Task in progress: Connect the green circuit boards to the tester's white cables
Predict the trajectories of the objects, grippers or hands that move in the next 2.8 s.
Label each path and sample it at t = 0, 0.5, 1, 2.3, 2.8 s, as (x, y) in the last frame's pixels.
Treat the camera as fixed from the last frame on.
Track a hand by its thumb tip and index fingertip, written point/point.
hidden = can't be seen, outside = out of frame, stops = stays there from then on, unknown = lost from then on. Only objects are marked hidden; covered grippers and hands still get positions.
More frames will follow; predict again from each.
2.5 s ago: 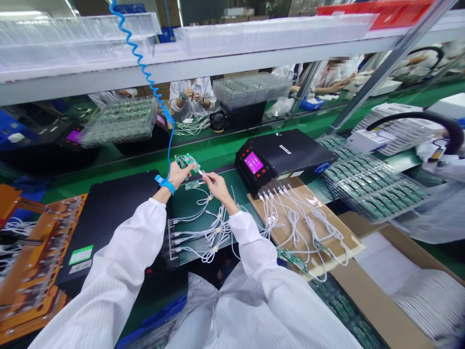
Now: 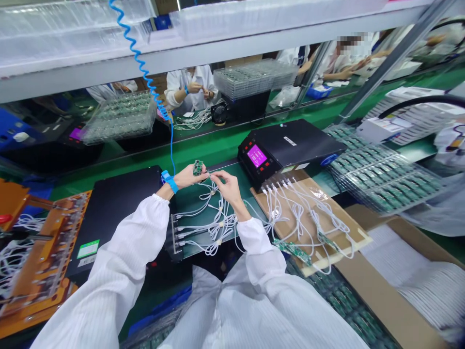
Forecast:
green circuit board: (198, 168) (190, 159) (183, 160) (192, 169) (190, 166)
green circuit board: (195, 180) (195, 180) (194, 181) (206, 177) (207, 176)
left hand: (213, 177)/(204, 174) (200, 157)/(196, 161) (192, 165)/(192, 159) (208, 174)/(199, 171) (209, 174)/(202, 172)
right hand: (212, 175)/(209, 177) (198, 178)/(195, 177) (204, 182)/(202, 180) (216, 190)/(219, 188) (217, 187)/(216, 189)

